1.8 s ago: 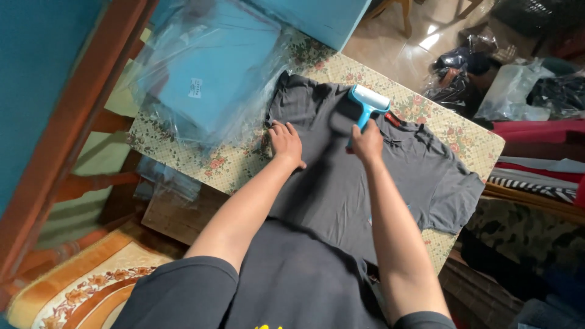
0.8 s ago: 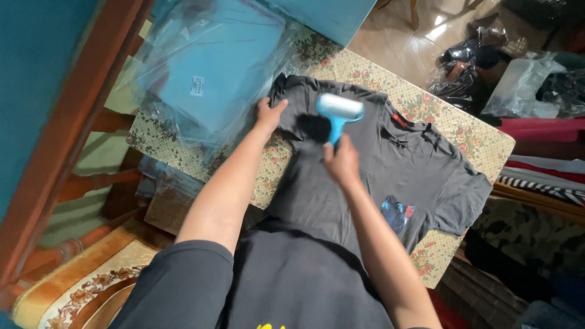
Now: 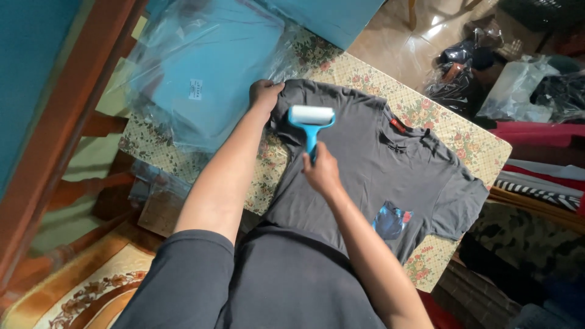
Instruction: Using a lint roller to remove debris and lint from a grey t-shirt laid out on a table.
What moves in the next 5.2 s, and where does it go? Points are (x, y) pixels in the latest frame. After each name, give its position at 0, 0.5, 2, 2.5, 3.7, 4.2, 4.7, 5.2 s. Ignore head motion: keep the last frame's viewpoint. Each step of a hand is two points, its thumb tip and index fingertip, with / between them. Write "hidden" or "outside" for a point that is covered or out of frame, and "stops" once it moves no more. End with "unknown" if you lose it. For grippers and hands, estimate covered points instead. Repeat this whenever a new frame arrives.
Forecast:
blue lint roller: (312, 125) (307, 109) (383, 199) (429, 155) (434, 213) (408, 216) (407, 187) (389, 179)
grey t-shirt with patterned pocket: (361, 176) (362, 177) (367, 180) (363, 183) (358, 183) (339, 184) (344, 185) (344, 185)
left hand: (283, 81)/(272, 82) (275, 97)/(275, 89) (292, 179)/(297, 157) (289, 177)/(293, 156) (291, 176)/(286, 155) (257, 170)/(257, 158) (327, 207)/(330, 171) (322, 207)/(325, 167)
right hand: (305, 156)/(313, 149) (299, 138)/(307, 134) (367, 223)/(377, 214) (409, 173)/(417, 168) (418, 229)/(428, 227) (394, 236)/(402, 233) (392, 204)/(397, 207) (375, 196)/(385, 200)

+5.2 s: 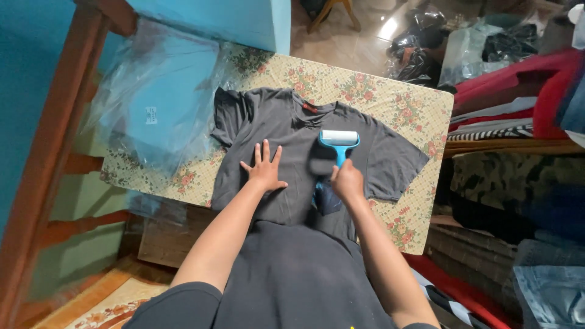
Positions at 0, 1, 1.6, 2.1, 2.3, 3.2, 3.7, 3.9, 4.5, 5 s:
blue lint roller: (340, 146) (387, 158) (382, 198) (422, 144) (429, 145) (430, 157) stops
grey t-shirt with patterned pocket: (300, 161) (300, 158) (300, 158) (297, 158) (299, 158) (299, 163) (303, 162) (302, 164) (310, 165) (324, 143)
left hand: (284, 186)/(279, 149) (319, 205)/(328, 173) (320, 207)/(328, 173) (313, 200)/(318, 172) (300, 201)/(302, 175) (262, 187)/(248, 167) (244, 172)/(231, 167) (243, 166)/(239, 167) (238, 109)/(233, 115) (259, 127)/(240, 115)
right hand: (335, 166)/(345, 168) (374, 179)/(382, 183) (370, 217)/(380, 216) (410, 163)/(418, 166) (419, 164)/(427, 166) (384, 193)/(408, 182) (379, 202)/(386, 191) (384, 180)/(381, 182) (443, 127)/(442, 124) (392, 156)/(410, 153)

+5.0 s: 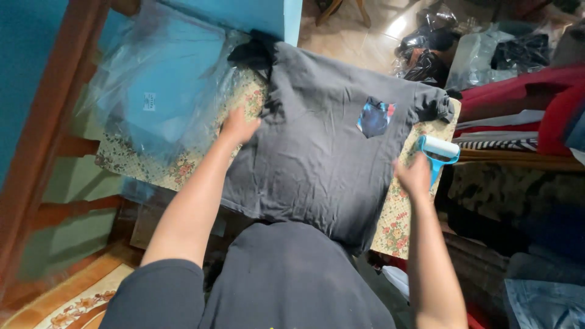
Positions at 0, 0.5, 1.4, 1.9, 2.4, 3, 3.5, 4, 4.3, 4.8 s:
blue lint roller: (438, 157) (438, 157) (438, 157) (438, 157) (437, 164) (417, 174) (379, 182) (414, 156) (357, 204) (388, 144)
left hand: (262, 121)/(243, 107) (244, 159)/(241, 157) (229, 200)/(226, 194) (230, 202)/(224, 198) (276, 221)/(282, 198) (324, 224)/(334, 202) (335, 239)/(338, 229) (343, 223)/(348, 210) (288, 214)/(285, 180) (283, 215)/(280, 179)
right hand: (394, 160)/(413, 158) (393, 183)/(397, 186) (370, 243)/(382, 239) (372, 249)/(388, 239) (408, 194)/(432, 177) (396, 200)/(397, 187) (363, 202)/(379, 189) (399, 175)/(413, 162) (344, 232)/(360, 209) (375, 163)/(396, 145)

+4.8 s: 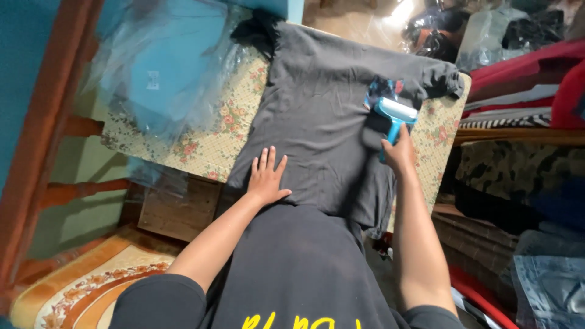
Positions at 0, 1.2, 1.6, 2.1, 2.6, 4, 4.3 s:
blue lint roller: (395, 119) (341, 142) (363, 109) (325, 153) (353, 96) (290, 140) (301, 99)
left hand: (288, 194)/(285, 159) (278, 180)/(279, 134) (270, 183)/(278, 134) (270, 184)/(276, 134) (265, 183)/(273, 134) (259, 174)/(256, 134) (259, 175)/(254, 134)
right hand: (381, 142)/(402, 123) (331, 164)/(346, 152) (352, 130)/(368, 118) (325, 176)/(331, 164) (345, 114)/(353, 114) (284, 165)/(293, 158) (296, 121)/(303, 120)

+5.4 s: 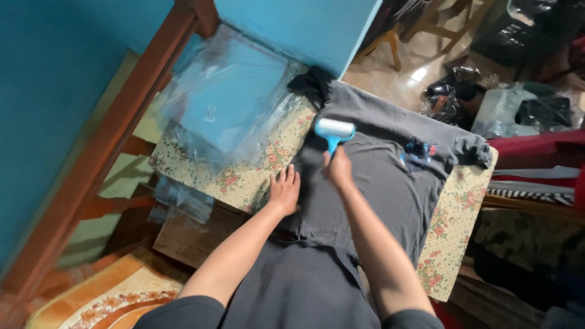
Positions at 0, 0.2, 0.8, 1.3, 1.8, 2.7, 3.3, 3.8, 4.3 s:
blue lint roller: (334, 135) (312, 161) (244, 146) (245, 151) stops
grey t-shirt with patterned pocket: (373, 178) (373, 179) (373, 179) (373, 176) (376, 168) stops
left hand: (297, 211)/(297, 174) (307, 174)/(305, 180) (246, 155)/(238, 151) (294, 180)/(282, 162) (303, 143)/(298, 143) (288, 195)/(282, 184) (315, 222)/(316, 195) (298, 204)/(298, 205) (300, 203)/(296, 197)
right hand: (325, 153)/(333, 152) (305, 185)/(312, 180) (392, 218)/(398, 211) (415, 239)/(420, 243) (439, 222)/(440, 223) (441, 234)/(444, 236) (399, 229)/(422, 218) (428, 254)/(431, 254) (431, 237)/(442, 237)

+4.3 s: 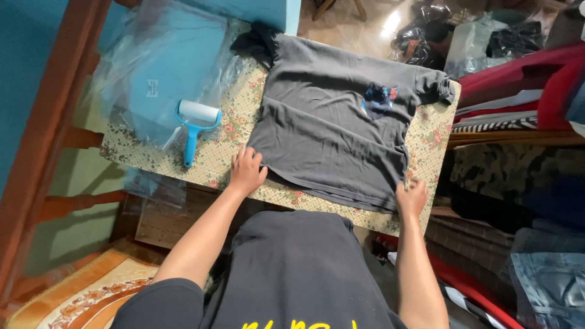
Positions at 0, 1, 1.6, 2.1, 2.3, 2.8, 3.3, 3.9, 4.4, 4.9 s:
blue lint roller: (195, 125) (195, 125) (195, 125) (195, 125) (199, 123) (281, 162) (270, 167) (278, 124) (284, 160) (301, 171)
left hand: (264, 170)/(258, 164) (268, 155)/(260, 140) (278, 178)/(282, 164) (215, 157)/(200, 137) (202, 154)/(192, 143) (272, 197)/(270, 186) (254, 189)/(249, 172) (253, 192)/(252, 171) (271, 206)/(272, 181) (288, 207)/(293, 189)
right hand: (400, 183)/(412, 181) (416, 156)/(422, 154) (359, 182)/(372, 164) (378, 193)/(399, 180) (350, 191)/(363, 174) (270, 185)/(278, 180) (263, 185)/(273, 182) (271, 139)/(278, 140) (278, 174)/(285, 174) (298, 183)/(304, 187)

